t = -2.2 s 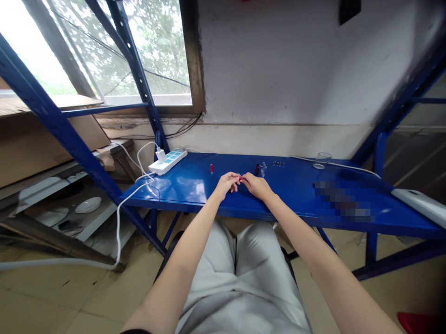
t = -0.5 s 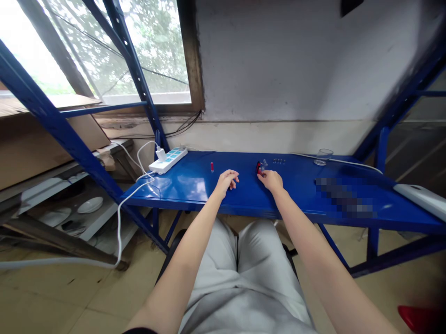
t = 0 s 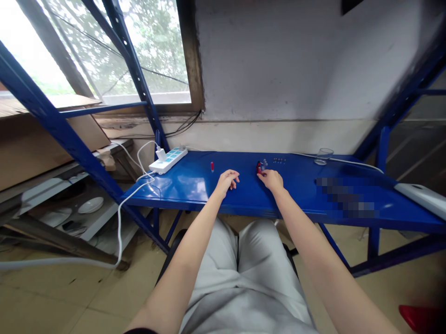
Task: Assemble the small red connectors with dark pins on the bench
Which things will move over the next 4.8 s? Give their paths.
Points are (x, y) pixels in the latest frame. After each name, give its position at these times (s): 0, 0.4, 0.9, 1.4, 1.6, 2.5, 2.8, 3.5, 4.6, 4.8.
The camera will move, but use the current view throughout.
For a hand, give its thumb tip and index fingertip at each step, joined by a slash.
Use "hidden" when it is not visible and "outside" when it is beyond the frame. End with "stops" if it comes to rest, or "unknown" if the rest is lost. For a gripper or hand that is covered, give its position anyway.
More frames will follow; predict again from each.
small red connector: (213, 167) (213, 167) (213, 167) (213, 167) (213, 167) hidden hidden hidden (237, 173) (236, 173)
clear plastic sleeve: (213, 171) (213, 171) (213, 171) hidden hidden hidden hidden hidden (242, 175) (241, 175)
left hand: (238, 174)/(238, 175) (238, 175)/(238, 176) (238, 175)/(239, 176) (224, 169)/(224, 170) (215, 169)/(215, 169) (217, 161)/(211, 157) (216, 163)/(213, 163) unknown
right hand: (258, 174)/(260, 176) (265, 174)/(265, 175) (264, 174)/(266, 178) (263, 174)/(265, 178) (263, 174)/(265, 178) (269, 166)/(272, 169) (270, 165)/(272, 169) (250, 173)/(250, 174) (245, 177)/(244, 175) (245, 178)/(244, 173)

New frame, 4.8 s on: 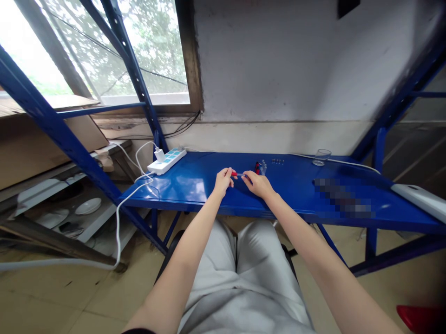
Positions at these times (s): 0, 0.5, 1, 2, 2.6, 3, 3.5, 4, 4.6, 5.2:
small red connector: (234, 173) (238, 172) (227, 168) (258, 173) (257, 174) (257, 175) (250, 172) (250, 172) (250, 172) (253, 176)
clear plastic sleeve: (240, 175) (243, 174) (243, 172) (263, 176) (263, 177) (263, 177) (261, 177) (256, 175) (255, 175) hidden
left hand: (232, 167)/(235, 173) (242, 175)/(241, 174) (233, 168)/(232, 171) (259, 177)/(256, 178) (256, 177)/(260, 169) (252, 176)/(258, 173) (246, 173)/(246, 172) (245, 171)/(246, 171) (245, 171)/(247, 170) (253, 178)/(254, 174)
right hand: (244, 178)/(242, 174) (244, 179)/(243, 176) (247, 176)/(246, 175) (264, 178)/(266, 180) (263, 179)/(266, 180) (264, 179)/(266, 180) (263, 178)/(263, 180) (258, 180)/(258, 180) stops

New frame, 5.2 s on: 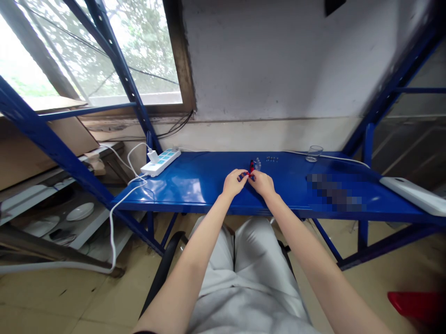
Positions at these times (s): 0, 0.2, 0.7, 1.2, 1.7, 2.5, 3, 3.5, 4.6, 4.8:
small red connector: (252, 170) (252, 170) (252, 170) (252, 170) (252, 170) (252, 170) (252, 170) (252, 167) (239, 170) (240, 170)
small red connector: (247, 174) (247, 174) (241, 172) (236, 167) (210, 167) stops
left hand: (247, 176)/(248, 172) (247, 177)/(247, 174) (246, 175)/(244, 176) (241, 171)/(238, 174) (211, 172)/(209, 173) (209, 173)/(207, 173) (227, 175)/(227, 175) (250, 178)/(255, 166) (237, 171)/(236, 171) (237, 172)/(236, 172)
right hand: (250, 178)/(250, 178) (248, 179)/(248, 178) (247, 177)/(245, 175) (245, 178)/(243, 173) (247, 176)/(244, 174) (258, 171)/(256, 172) (261, 175)/(259, 179) (258, 178)/(256, 176) (255, 177)/(253, 176) (251, 177)/(250, 181)

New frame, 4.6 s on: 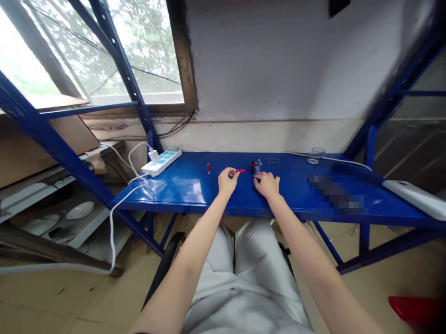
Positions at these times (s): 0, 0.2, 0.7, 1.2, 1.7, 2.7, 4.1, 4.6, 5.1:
small red connector: (240, 171) (241, 172) (240, 171) (238, 170) (243, 172) (225, 159) (213, 168) stops
clear plastic sleeve: hidden (249, 172) (246, 174) (244, 173) (247, 175) (227, 163) (213, 172) stops
left hand: (238, 173)/(237, 173) (238, 173)/(237, 173) (236, 173)/(235, 172) (233, 171)/(233, 170) (237, 172)/(240, 170) (225, 156)/(226, 155) (211, 165)/(212, 165) (211, 165)/(212, 164) (224, 156)/(229, 149)
right hand: (256, 178)/(254, 178) (252, 179)/(251, 182) (249, 178)/(247, 182) (247, 179)/(244, 181) (247, 178)/(243, 180) (246, 178)/(242, 180) (246, 179)/(244, 181) (251, 175)/(247, 178) (263, 175)/(260, 176)

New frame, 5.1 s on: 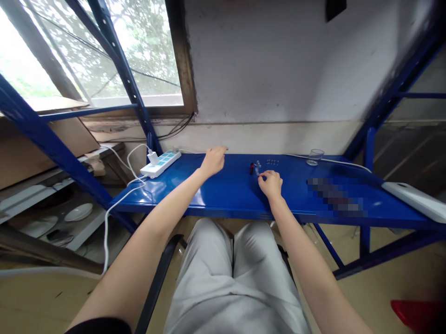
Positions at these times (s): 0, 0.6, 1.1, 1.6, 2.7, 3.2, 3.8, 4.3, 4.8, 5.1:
thin black connector: hidden hidden (249, 172) (236, 171) (240, 175) (240, 174) (239, 174) (246, 172) stops
left hand: (223, 157)/(228, 151) (251, 176)/(255, 164) (246, 172)/(247, 173) (233, 173)/(232, 173) (238, 174)/(236, 174) (236, 177)/(236, 176) (235, 177)/(234, 176) (242, 177)/(243, 169) stops
right hand: (262, 177)/(259, 177) (258, 180)/(255, 178) (256, 180)/(253, 177) (254, 179)/(253, 175) (254, 173)/(251, 173) stops

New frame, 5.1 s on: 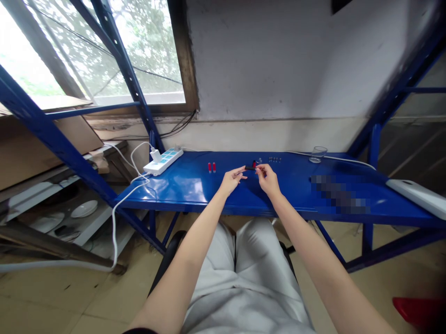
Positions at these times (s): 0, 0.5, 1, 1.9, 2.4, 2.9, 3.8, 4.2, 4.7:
left hand: (245, 174)/(245, 166) (245, 172)/(243, 171) (247, 174)/(244, 174) (244, 172)/(243, 177) (247, 176)/(244, 175) (248, 177)/(245, 177) (247, 176)/(246, 173) (248, 176)/(246, 174) (245, 169)/(245, 167)

